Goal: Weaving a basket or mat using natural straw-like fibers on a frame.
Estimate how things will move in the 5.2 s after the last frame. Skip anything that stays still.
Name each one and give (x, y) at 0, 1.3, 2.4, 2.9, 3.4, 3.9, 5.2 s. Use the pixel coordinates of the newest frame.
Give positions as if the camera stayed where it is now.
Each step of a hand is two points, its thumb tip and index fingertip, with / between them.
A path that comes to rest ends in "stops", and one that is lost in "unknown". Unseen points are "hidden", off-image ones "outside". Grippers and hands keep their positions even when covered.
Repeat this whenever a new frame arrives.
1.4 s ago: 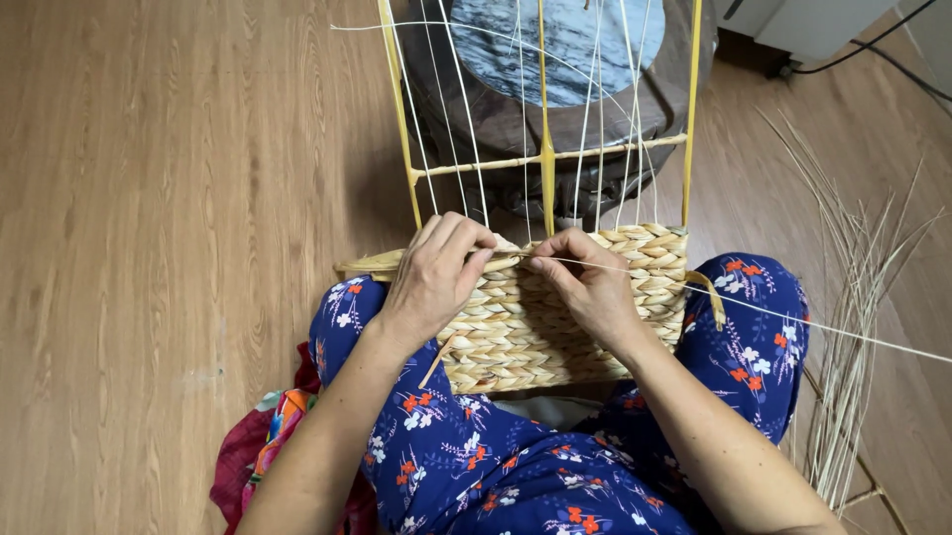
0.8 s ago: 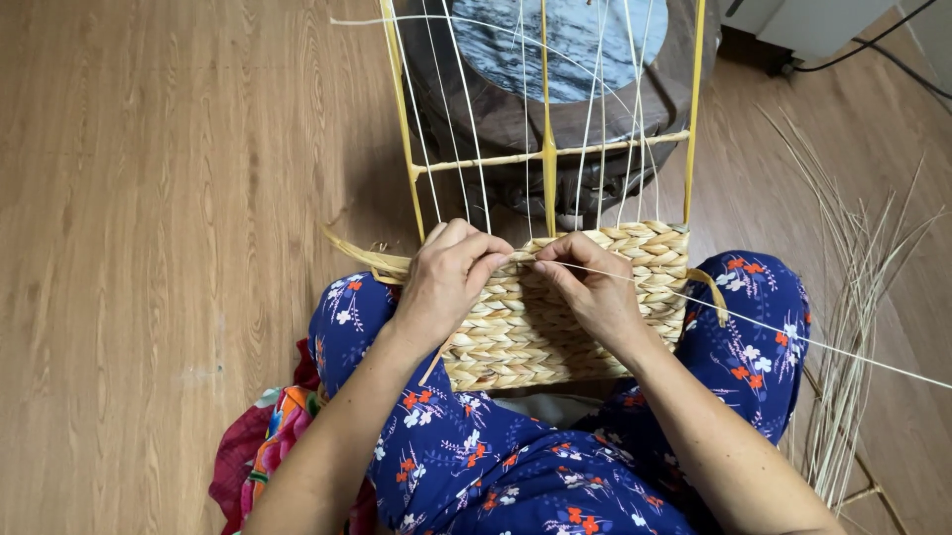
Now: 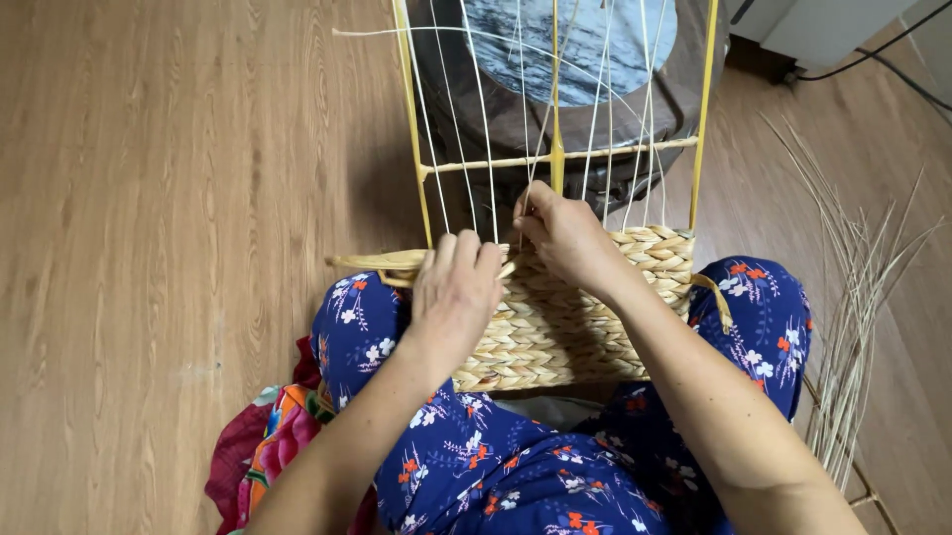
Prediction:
long flat straw strand: (384, 260) (293, 179) (373, 225) (382, 260) (424, 268) (424, 268) (389, 266)
short tan straw strand: hidden (425, 271) (488, 279) (474, 254) (387, 201) (427, 175) hidden
left hand: (500, 281)/(495, 260) (340, 156)/(364, 96) (486, 291)/(459, 267) (467, 260)/(468, 246) (416, 233)/(402, 221) (422, 178)/(440, 188) (384, 277)/(375, 258)
right hand: (518, 220)/(525, 215) (498, 239)/(496, 234) (495, 224)/(499, 221) (509, 211)/(509, 207) (479, 237)/(489, 231) (485, 229)/(492, 225) (460, 266)/(452, 238)

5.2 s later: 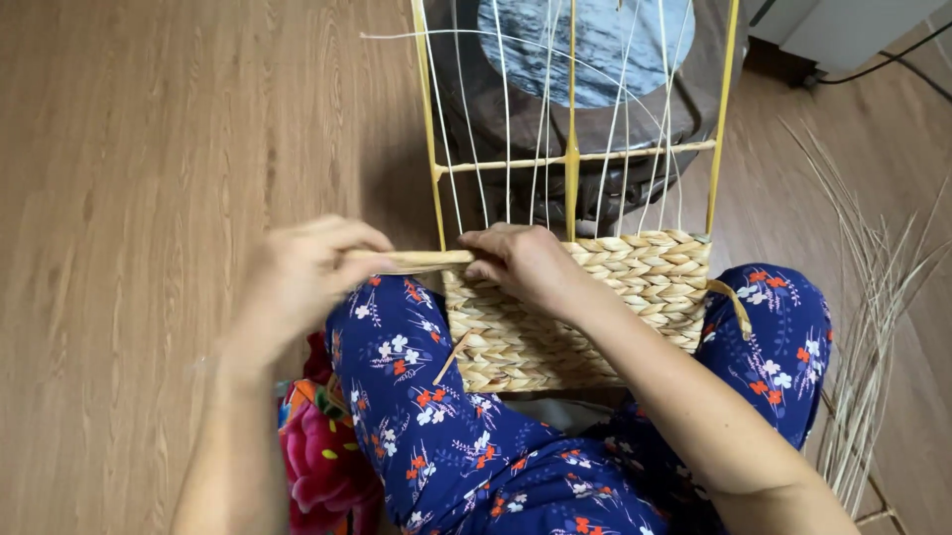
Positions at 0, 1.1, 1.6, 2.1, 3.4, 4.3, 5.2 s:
long flat straw strand: (402, 260) (412, 269) (436, 261) (409, 243) (363, 146) (414, 244) (369, 222)
short tan straw strand: hidden (375, 203) hidden hidden (429, 223) hidden (382, 206)
left hand: (396, 271)/(387, 252) (288, 208)/(332, 190) (443, 262)/(434, 243) (420, 250)/(407, 232) (432, 229)/(435, 221) (422, 274)/(420, 266) (430, 246)/(416, 235)
right hand: (471, 264)/(464, 235) (469, 238)/(468, 231) (470, 227)/(477, 221) (452, 260)/(443, 242) (457, 243)/(460, 222) (444, 212)/(440, 202) (437, 248)/(414, 223)

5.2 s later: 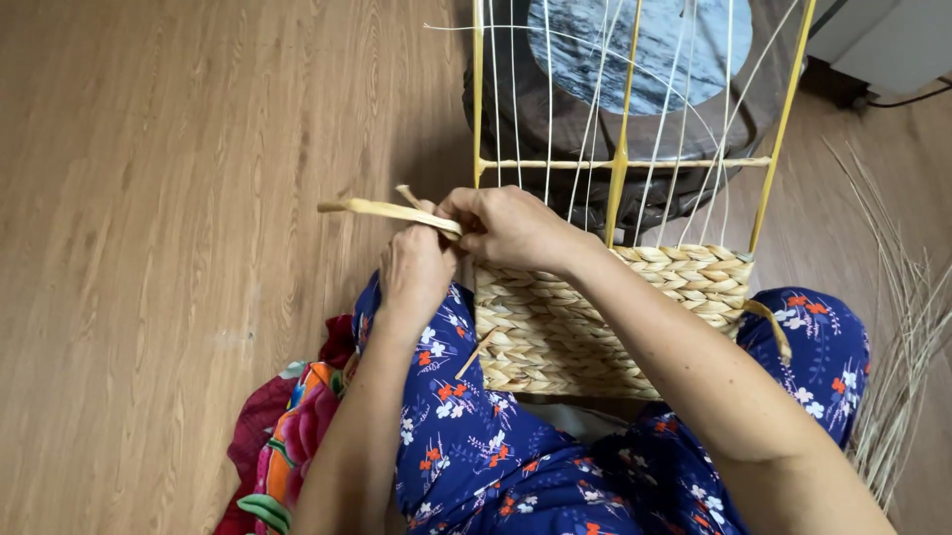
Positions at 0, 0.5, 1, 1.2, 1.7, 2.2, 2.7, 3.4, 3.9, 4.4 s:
long flat straw strand: (399, 213) (442, 230) (426, 221) (433, 224) (409, 236) (481, 371) (494, 367) (539, 254) (641, 132) (687, 291)
short tan straw strand: (412, 198) (487, 227) (479, 196) (481, 200) (535, 181) (503, 351) (511, 337) stops
left hand: (457, 241)/(443, 229) (476, 235)/(484, 213) (465, 225)/(470, 213) (465, 225)/(472, 221) (450, 236)/(468, 234) (490, 246)/(497, 229) (485, 236)/(488, 226) (505, 237)/(512, 227) (499, 230)/(510, 226) (507, 226)/(511, 223)
right hand: (466, 243)/(445, 217) (510, 219)/(502, 197) (510, 212)/(511, 197) (495, 221)/(501, 194) (531, 224)/(527, 214) (537, 341)/(515, 335) (543, 292)/(521, 271) (535, 239)/(534, 209) (590, 268)/(621, 258) (804, 298)/(829, 279)

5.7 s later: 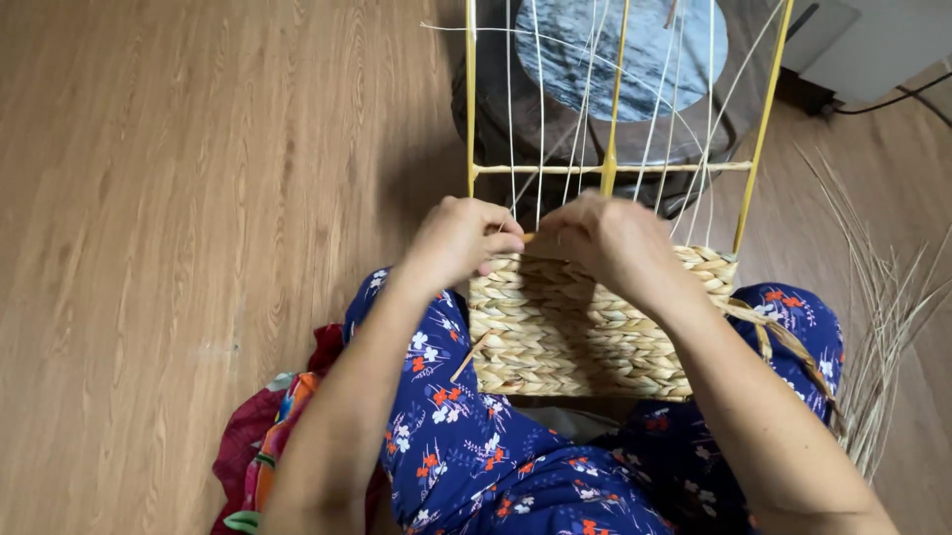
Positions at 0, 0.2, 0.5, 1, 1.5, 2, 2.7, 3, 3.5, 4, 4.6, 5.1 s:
long flat straw strand: (736, 308) (736, 308) (712, 327) (555, 286) stops
short tan straw strand: (533, 236) (594, 176) (576, 219) (591, 185) (606, 257) (613, 256) (664, 273) (671, 272) (673, 274) (688, 277) stops
long stiff pale straw strand: hidden hidden hidden hidden hidden hidden hidden hidden hidden (376, 267) (779, 252) (798, 289)
left hand: (517, 240)/(517, 236) (510, 227)/(500, 221) (503, 234)/(502, 223) (518, 237)/(530, 231) (516, 220)/(524, 227) (502, 228)/(494, 207) (323, 229)/(326, 222) (338, 321)/(356, 319) (338, 297)/(339, 290) (518, 257)/(526, 243) (516, 239)/(515, 225) (511, 240)/(506, 232)
right hand: (563, 228)/(555, 217) (560, 232)/(549, 219) (536, 221)/(527, 206) (578, 240)/(570, 202) (620, 269)/(631, 258) (659, 267)/(675, 263) (553, 252)/(562, 245) (549, 247)/(557, 242) (552, 250)/(559, 244) (564, 256)/(554, 234) unknown

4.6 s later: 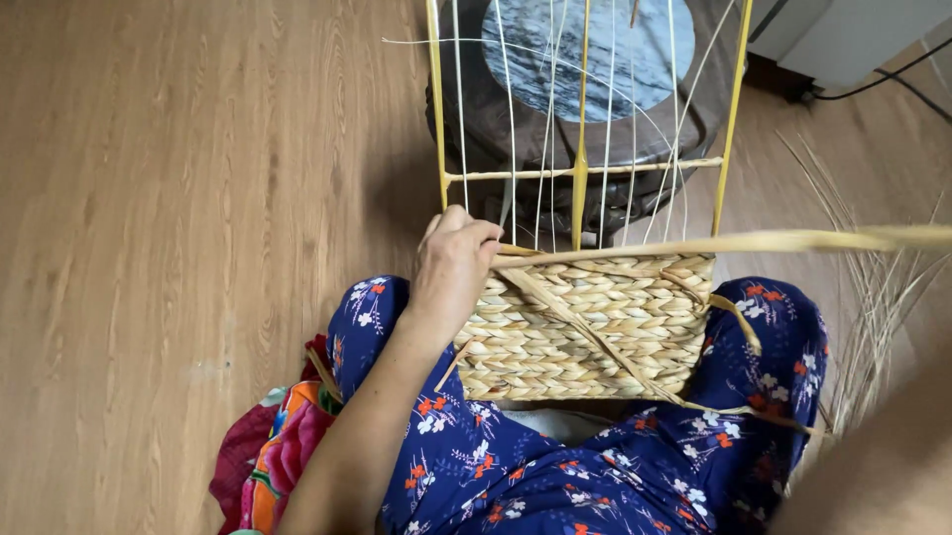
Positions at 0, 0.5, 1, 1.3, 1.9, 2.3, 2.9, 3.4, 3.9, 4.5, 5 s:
long flat straw strand: (595, 336) (595, 336) (595, 336) (509, 281) (604, 205) (576, 200) (726, 198) (725, 193) (725, 193) (672, 217) (580, 334)
short tan straw strand: (654, 272) (656, 271) (658, 270) (558, 270) (558, 270) (558, 270) (558, 270) (571, 222) (581, 187) (591, 206) (552, 201)
long stiff pale straw strand: (744, 244) (760, 280) (689, 257) (691, 258) (708, 252) (722, 284) (722, 284) (726, 262) (683, 105) (731, 317) (695, 206)
left hand: (495, 243)/(493, 229) (489, 244)/(484, 236) (483, 266)/(483, 259) (497, 231)/(487, 225) (504, 236)/(493, 233) (495, 236)/(496, 226) (514, 228)/(523, 225) (512, 227)/(516, 222) (526, 234)/(511, 225) (523, 244)/(522, 237) (513, 227)/(524, 215)

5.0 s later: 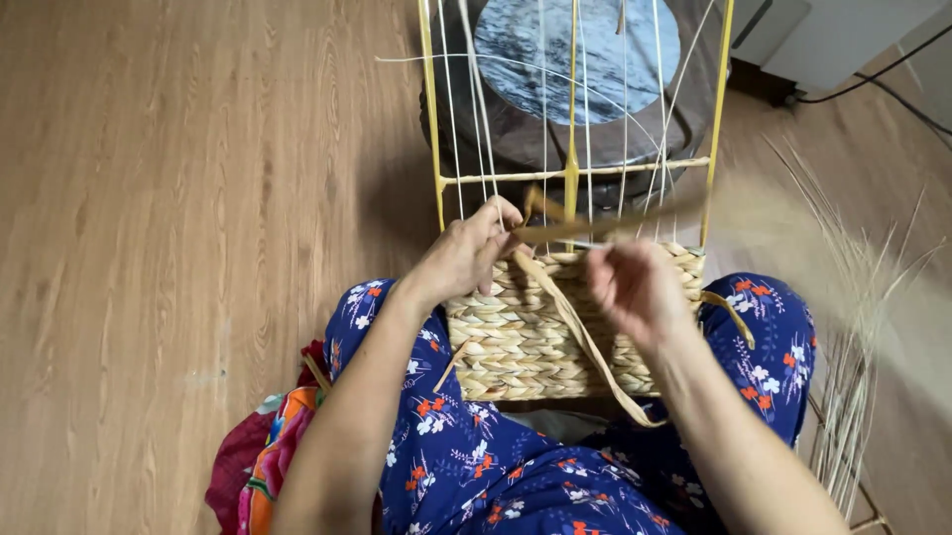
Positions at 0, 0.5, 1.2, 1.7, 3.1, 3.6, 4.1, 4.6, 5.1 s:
long flat straw strand: (580, 334) (580, 334) (556, 296) (665, 153) (609, 250) (587, 256) hidden hidden hidden
long stiff pale straw strand: (684, 208) (776, 349) (722, 300) (766, 382) (636, 333) (746, 329) (667, 166) (712, 199) (400, 110)
left hand: (507, 231)/(517, 219) (537, 243)/(548, 231) (527, 220)/(520, 210) (543, 239)/(529, 236) (537, 220)/(535, 211) (561, 251)/(565, 234) (567, 261)/(554, 262) (557, 225)/(552, 223) (545, 224)/(552, 230)
right hand: (605, 244)/(601, 250) (563, 269)/(583, 241) (581, 321)/(577, 304) (580, 248)/(574, 229) (637, 261)/(650, 245) (604, 272)/(609, 258) (570, 239)/(583, 219) (594, 227)/(581, 213) (595, 214)/(591, 204)

